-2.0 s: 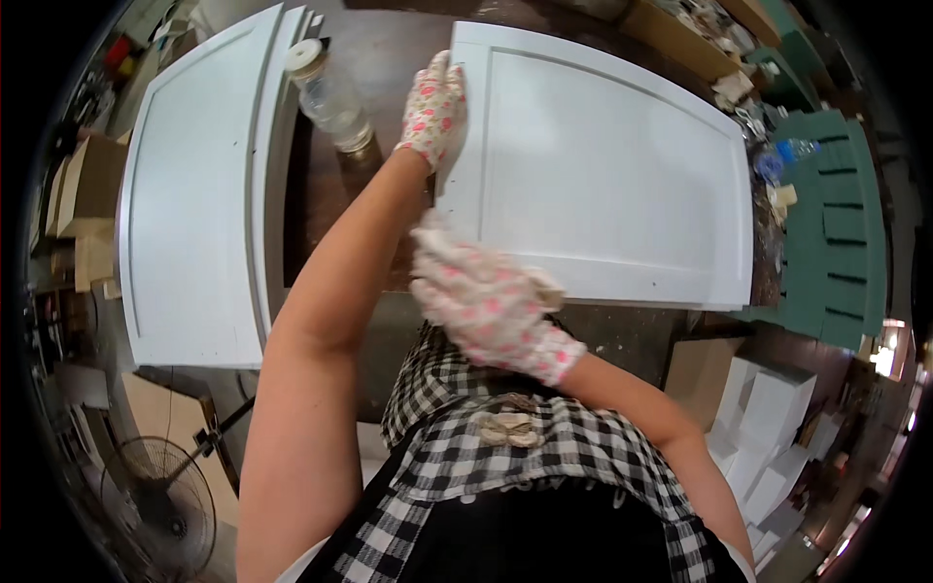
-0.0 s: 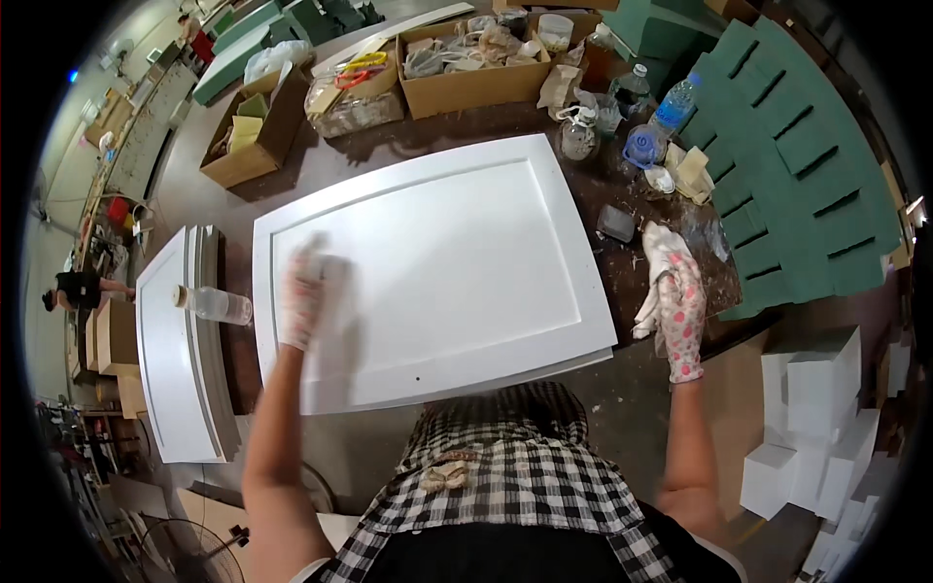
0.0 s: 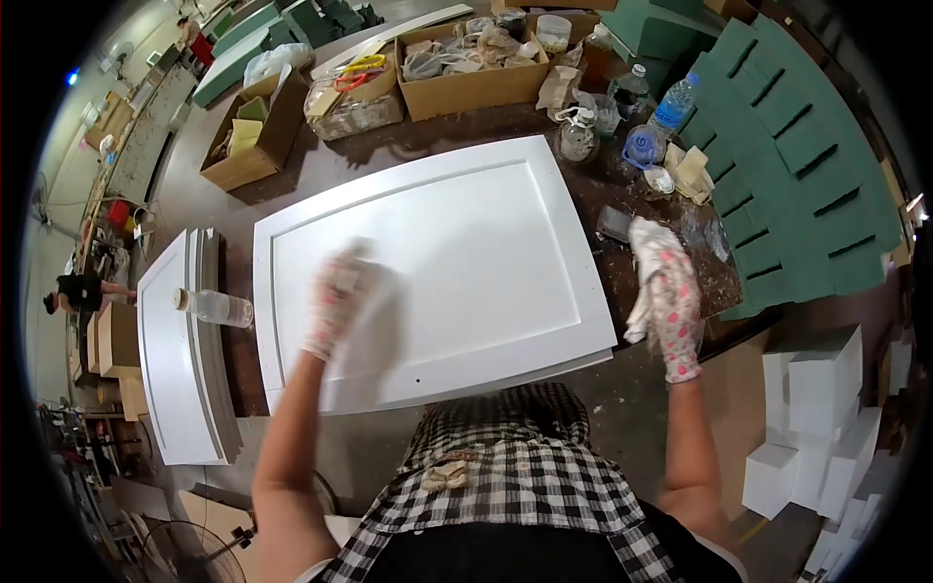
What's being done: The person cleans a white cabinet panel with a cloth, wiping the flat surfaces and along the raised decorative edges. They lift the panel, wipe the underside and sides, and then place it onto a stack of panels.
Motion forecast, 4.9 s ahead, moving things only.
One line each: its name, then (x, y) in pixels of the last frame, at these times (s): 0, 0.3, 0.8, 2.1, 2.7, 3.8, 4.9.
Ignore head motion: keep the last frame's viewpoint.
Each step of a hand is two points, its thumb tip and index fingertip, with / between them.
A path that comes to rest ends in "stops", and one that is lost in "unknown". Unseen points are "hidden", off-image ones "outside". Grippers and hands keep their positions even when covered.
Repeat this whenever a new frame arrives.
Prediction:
white wiping cloth: (646, 284) (561, 285) (494, 166) (276, 393) (257, 279) (466, 264) (375, 360)
gray sanding sponge: (615, 224) (615, 224) (615, 224) (615, 224) (615, 224) (615, 224) (265, 340)
left hand: (345, 264)/(353, 246) (536, 386)/(567, 348) (551, 388)/(577, 365) (607, 360)/(635, 313) (602, 361)/(630, 314) (474, 278)/(447, 223) (386, 378)/(373, 319)
right hand: (657, 278)/(660, 254) (562, 303)/(554, 262) (483, 167)/(479, 137) (285, 385)/(266, 373) (251, 284)/(243, 271) (516, 247)/(516, 209) (264, 345)/(239, 337)

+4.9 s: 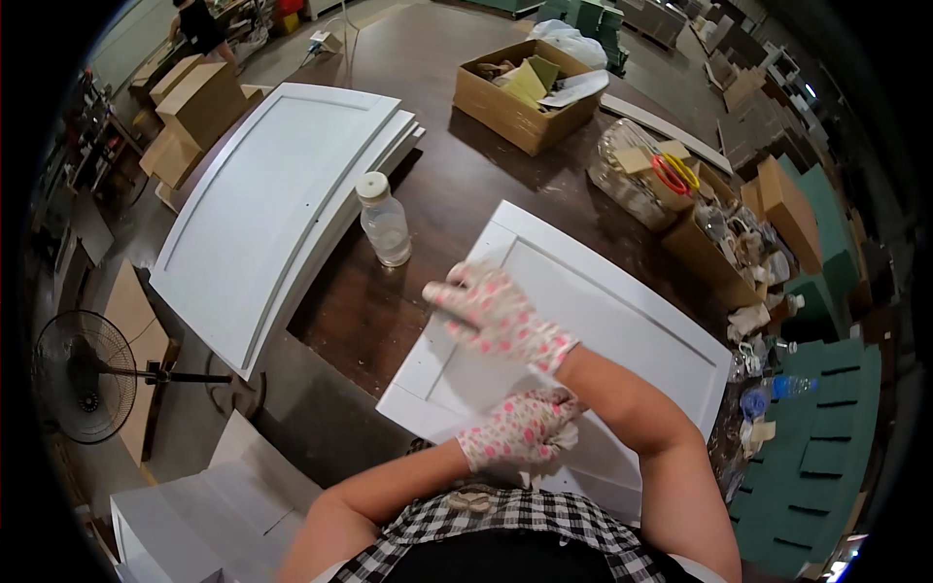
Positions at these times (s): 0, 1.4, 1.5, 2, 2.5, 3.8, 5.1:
white wiping cloth: (554, 430) (564, 430) (567, 431) (572, 428) (577, 430) (567, 435) (491, 317)
gray sanding sponge: (456, 316) (461, 282) (479, 263) (555, 186) (530, 210) hidden hidden
left hand: (554, 451)/(580, 400) (555, 450)/(584, 399) (559, 451)/(588, 395) (563, 450)/(592, 396) (567, 446)/(596, 398) (559, 449)/(588, 411) (491, 302)/(509, 269)
right hand: (455, 322)/(435, 290) (467, 282)/(451, 255) (489, 238)/(482, 212) (554, 191)/(548, 174) (532, 216)/(519, 189) (481, 220)/(478, 207) (693, 329)/(698, 313)

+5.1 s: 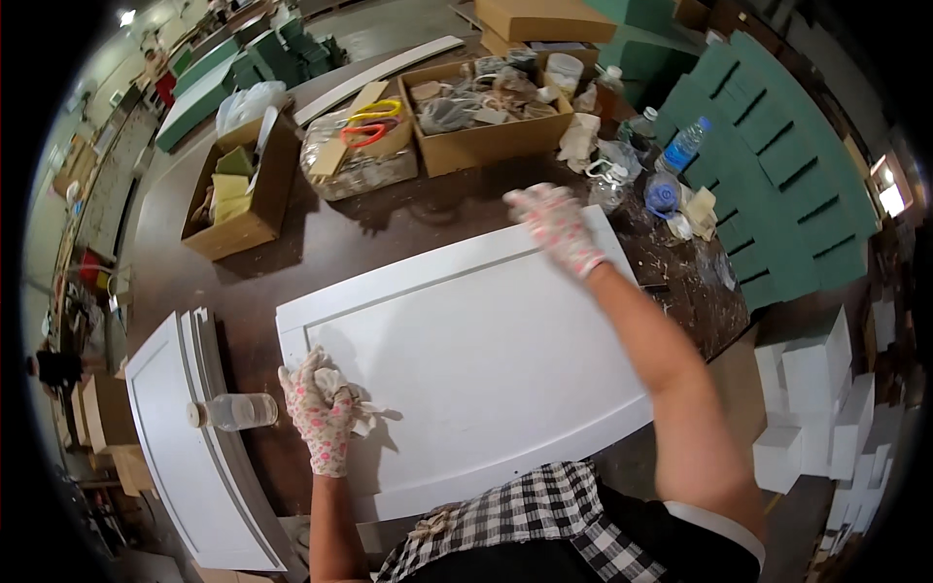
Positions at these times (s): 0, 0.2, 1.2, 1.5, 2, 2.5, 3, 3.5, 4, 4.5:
white cabinet panel: (459, 364) (489, 353) (504, 353) (507, 364) (451, 384) (464, 375) (508, 365) stops
white wiping cloth: (347, 399) (336, 399) (307, 385) (320, 375) (334, 370) (356, 360) (336, 375) (405, 381) (640, 408) (570, 244)
gray sanding sponge: hidden (590, 197) (659, 402) (578, 447) (487, 461) (391, 478) (702, 379) (689, 346) (671, 311) (671, 311)
left hand: (337, 389)/(320, 356) (323, 391)/(307, 359) (303, 369)/(286, 343) (314, 361)/(299, 336) (332, 365)/(316, 332) (355, 355)/(333, 321) (329, 367)/(317, 334) (403, 375)/(364, 328) (610, 417)/(604, 377) (617, 444)/(629, 398)
right hand: (523, 215)/(513, 198) (589, 205)/(576, 182) (660, 415)/(673, 388) (585, 443)/(594, 432) (471, 474)/(457, 471) (391, 499)/(368, 494) (699, 377)/(712, 359) (659, 339)/(682, 281) (647, 411)/(635, 377) (572, 228)/(566, 206)

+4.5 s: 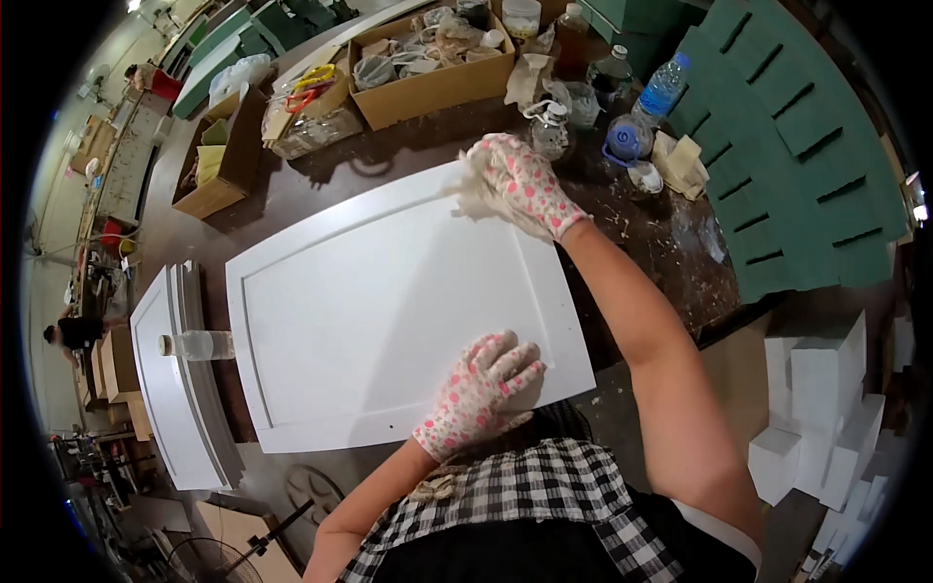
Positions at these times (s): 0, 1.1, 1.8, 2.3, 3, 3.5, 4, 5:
white cabinet panel: (401, 309) (389, 303) (363, 309) (363, 309) (363, 309) (363, 309) (399, 299) (258, 249)
white wiping cloth: (488, 189) (453, 402) (335, 454) (611, 338) (253, 350) (372, 219) (559, 182) (697, 151)
left hand: (526, 413)/(540, 365) (252, 358)/(262, 342) (263, 366)/(264, 341) (273, 370)/(239, 344) (387, 420)/(387, 394) (395, 434)/(391, 391) (270, 362)/(251, 338) (116, 365)/(122, 332)
right hand: (488, 172)/(488, 149) (469, 413)/(444, 384) (347, 459)/(328, 444) (617, 286)/(624, 258) (249, 353)/(250, 342) (344, 186)/(350, 173) (565, 157)/(574, 142) (703, 81)/(704, 39)

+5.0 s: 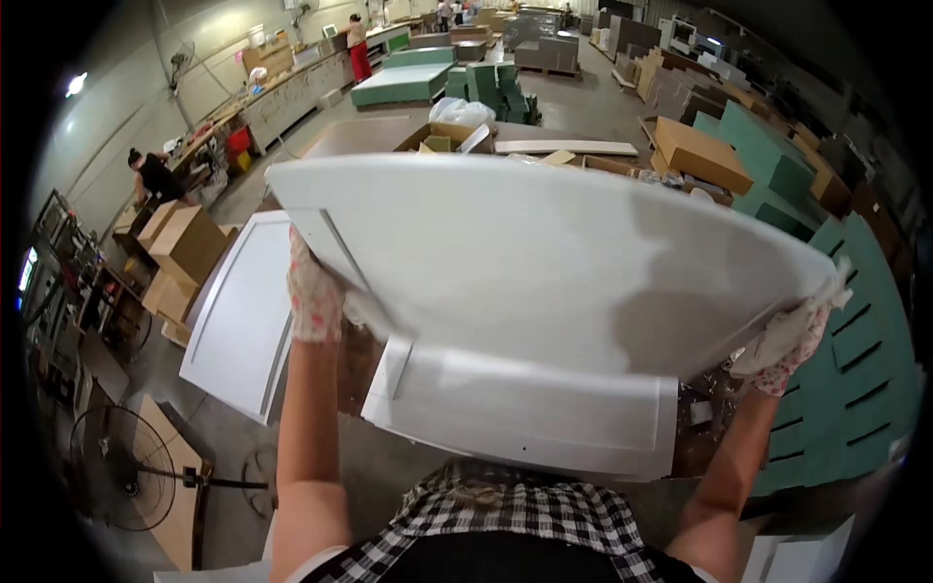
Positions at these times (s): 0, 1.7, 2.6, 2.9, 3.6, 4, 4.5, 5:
white cabinet panel: (547, 262) (534, 367) stops
white wiping cloth: (787, 328) (432, 306) (537, 280) (647, 286) (517, 363) (605, 411) (594, 428) (608, 433)
gray sanding sponge: (700, 412) hidden hidden hidden (694, 415) (697, 403) (665, 282) (668, 485)
left hand: (302, 224)/(324, 210) (428, 379)/(402, 342) (416, 369)/(395, 330) (411, 361)/(397, 319) (515, 349)/(519, 328) (605, 421)/(621, 391) (611, 462)/(637, 435) (625, 459)/(642, 427)
right hand: (801, 292)/(807, 271) (397, 306)/(388, 293) (531, 266)/(530, 260) (649, 275)/(653, 259) (688, 416)/(706, 403) (684, 411)/(699, 384) (651, 283)/(662, 273) (658, 483)/(678, 455)

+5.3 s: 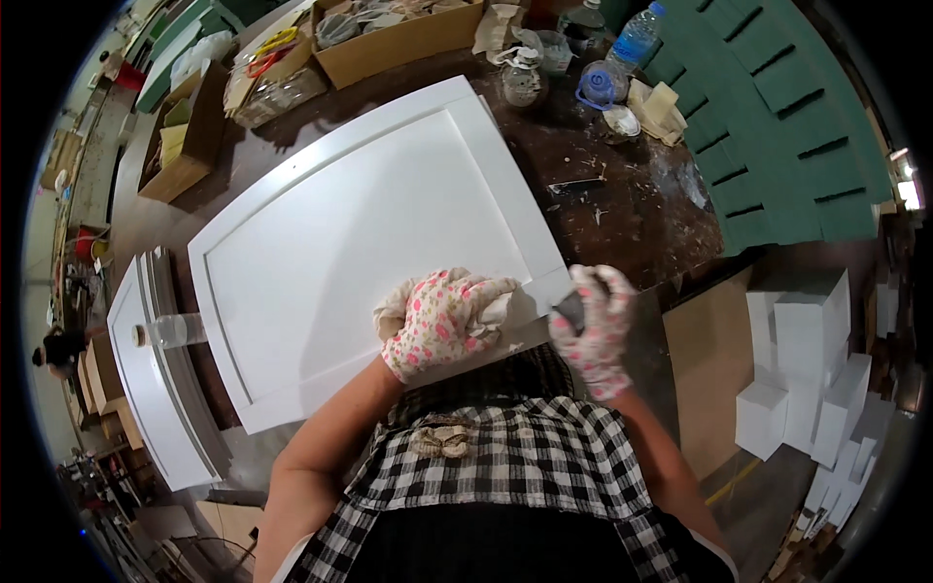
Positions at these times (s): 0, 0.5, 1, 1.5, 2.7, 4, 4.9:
white cabinet panel: (372, 248) (385, 246) (388, 232) (418, 227) (352, 256) (373, 268) (382, 261)
white wiping cloth: (459, 310) (237, 350) (247, 335) (271, 344) (320, 397) (344, 376) (306, 393)
gray sanding sponge: (570, 310) (477, 345) (259, 415) hidden hidden hidden hidden
left hand: (498, 331)/(507, 280) (236, 333)/(221, 310) (240, 324)/(239, 293) (256, 330)/(246, 292) (375, 393)/(360, 356) (394, 378)/(394, 369) (364, 419)/(358, 373)
right hand: (550, 320)/(580, 276) (456, 365)/(464, 318) (272, 428)/(257, 411) (624, 248)/(643, 229) (248, 421)/(229, 411) (203, 266)/(194, 246) (435, 97)/(436, 78)

